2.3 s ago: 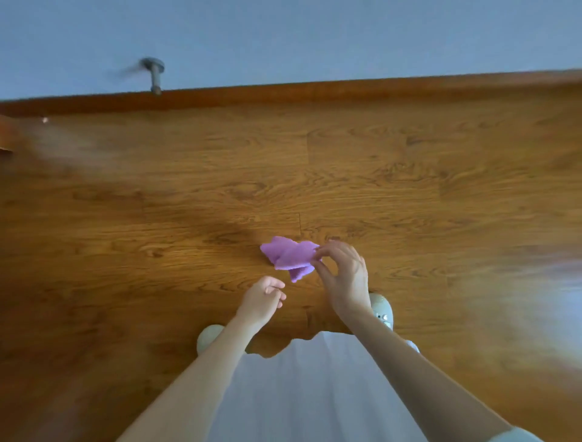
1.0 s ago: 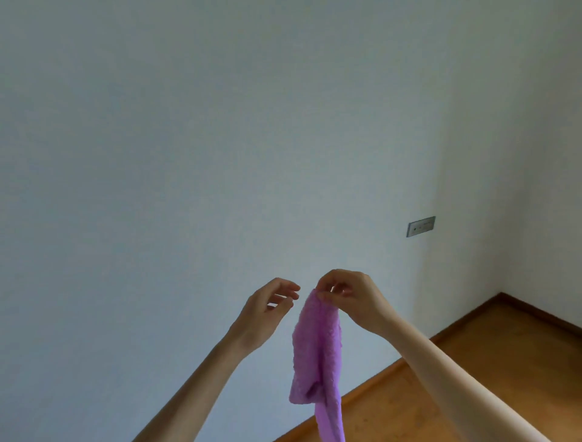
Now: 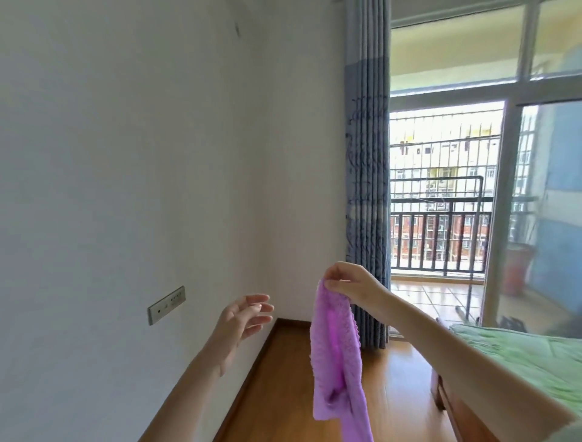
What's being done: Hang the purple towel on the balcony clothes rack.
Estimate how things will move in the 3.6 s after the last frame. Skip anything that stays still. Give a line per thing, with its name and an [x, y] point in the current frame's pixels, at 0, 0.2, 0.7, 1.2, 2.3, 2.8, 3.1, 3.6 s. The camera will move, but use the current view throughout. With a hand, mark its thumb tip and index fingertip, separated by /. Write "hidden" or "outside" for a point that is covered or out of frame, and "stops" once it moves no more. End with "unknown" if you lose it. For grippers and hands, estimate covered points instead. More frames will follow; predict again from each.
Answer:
purple towel: [337, 360] [364, 329] [381, 272] [409, 251] [409, 211] [416, 210] [424, 205] [431, 204]
left hand: [260, 307]/[271, 301] [299, 284]/[308, 279] [349, 238]/[356, 236] [384, 235]/[390, 234] [400, 202]/[403, 201] [403, 200]/[406, 199] [411, 196]/[413, 194] [417, 197]/[419, 195]
right hand: [325, 283]/[322, 285] [351, 272]/[347, 271] [381, 236]/[377, 235] [404, 225]/[402, 222] [410, 194]/[408, 193] [416, 196]/[414, 194] [424, 191]/[423, 190] [429, 192]/[429, 192]

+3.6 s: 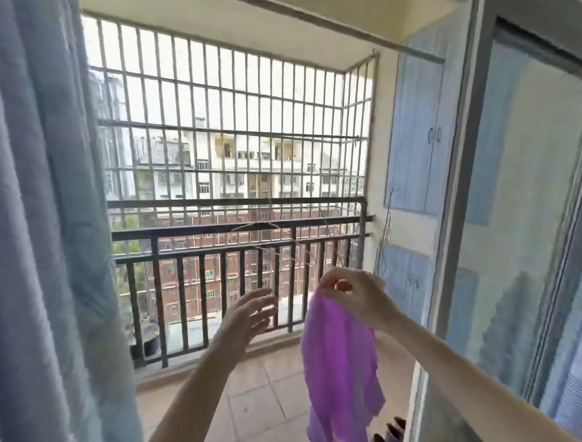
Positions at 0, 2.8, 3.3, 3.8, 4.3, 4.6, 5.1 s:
purple towel: [339, 366] [258, 246] [284, 273] [272, 272] [274, 266] [271, 271] [268, 277]
pink clothes hanger: [268, 233] [277, 243] [280, 237] [276, 240] stops
left hand: [267, 302]/[274, 292] [259, 244]/[267, 242] [287, 248]/[282, 243] [265, 248]/[267, 242] [256, 267]/[254, 267] [251, 260]/[254, 266] [251, 272]/[245, 271]
right hand: [321, 292]/[317, 288] [280, 239]/[274, 237] [286, 234]/[281, 232] [284, 235]/[280, 234] [289, 264]/[286, 262] [284, 271]/[289, 271] [285, 254]/[284, 260]

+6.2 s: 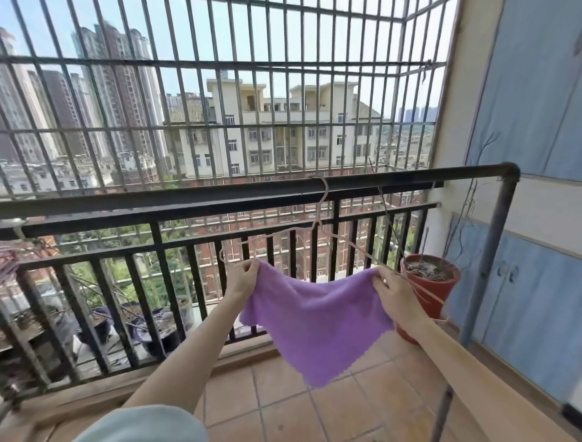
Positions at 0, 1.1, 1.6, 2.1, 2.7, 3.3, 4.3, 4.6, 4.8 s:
purple towel: [316, 321] [326, 327] [318, 339] [332, 316] [321, 313] [321, 314] [315, 318] [309, 316] [313, 320]
left hand: [257, 258]/[265, 264] [266, 274]/[274, 282] [268, 277]/[277, 286] [267, 278]/[276, 284] [258, 278]/[260, 273] [247, 266]/[247, 267] [247, 292]/[247, 269] [243, 305]/[244, 274] [242, 299]/[238, 274]
right hand: [373, 275]/[363, 280] [377, 348]/[386, 338] [355, 292]/[349, 296] [396, 283]/[394, 287] [390, 322]/[397, 305] [405, 305]/[403, 305] [398, 318]/[394, 305] stops

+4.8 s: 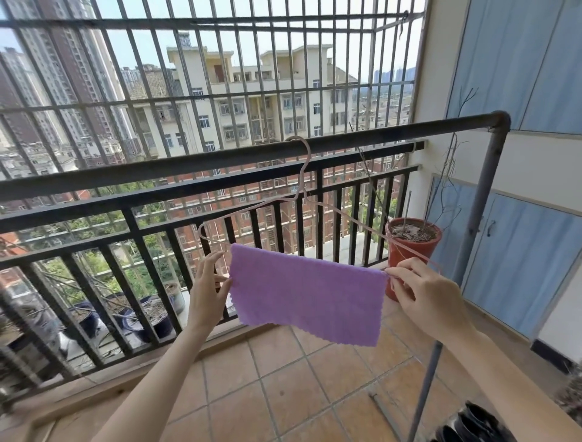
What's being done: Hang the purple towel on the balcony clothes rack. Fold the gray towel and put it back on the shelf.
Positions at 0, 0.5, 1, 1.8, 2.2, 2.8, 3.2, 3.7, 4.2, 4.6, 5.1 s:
purple towel: [307, 294] [321, 284] [321, 284] [321, 284] hidden hidden hidden hidden hidden hidden hidden
pink clothes hanger: [311, 228] [321, 227] [324, 247] [324, 247] hidden hidden hidden hidden hidden hidden hidden
left hand: [230, 280]/[222, 254] [218, 315]/[219, 305] outside outside unknown
right hand: [395, 282]/[389, 274] [403, 293]/[397, 282] [349, 379]/[340, 374] [325, 441]/outside outside unknown

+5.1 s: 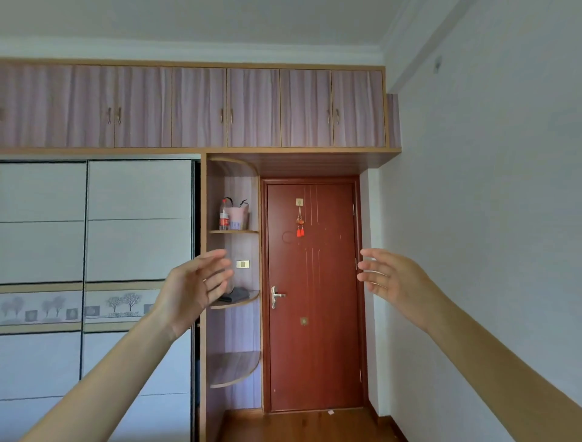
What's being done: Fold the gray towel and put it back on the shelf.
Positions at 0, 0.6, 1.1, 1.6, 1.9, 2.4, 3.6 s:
left hand: [212, 259]/[227, 252] [243, 270]/[251, 265] [239, 266]/[245, 264] [240, 269]/[245, 267] [240, 271]/[245, 269] [233, 274]/[238, 272] [240, 296]/[233, 296]
right hand: [371, 253]/[359, 252] [313, 267]/[307, 265] [289, 267]/[285, 265] [283, 266]/[280, 265] [276, 269]/[273, 268] [263, 269]/[260, 269] [239, 298]/[234, 298]

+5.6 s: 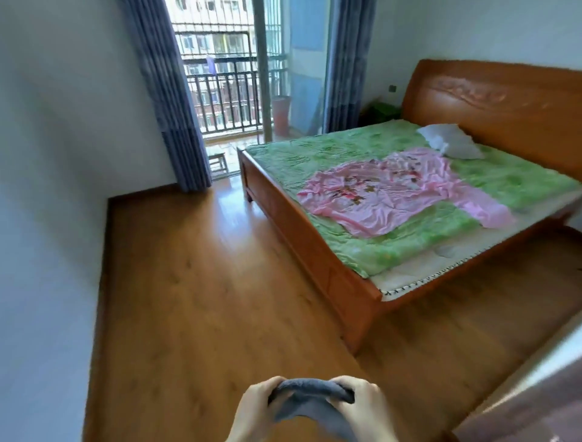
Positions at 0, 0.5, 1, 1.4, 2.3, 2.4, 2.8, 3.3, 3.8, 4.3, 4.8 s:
gray towel: [311, 401] [306, 329] [302, 284] [253, 260] [194, 196] [192, 189] [190, 183] [175, 185] [157, 198] [147, 209] [161, 241]

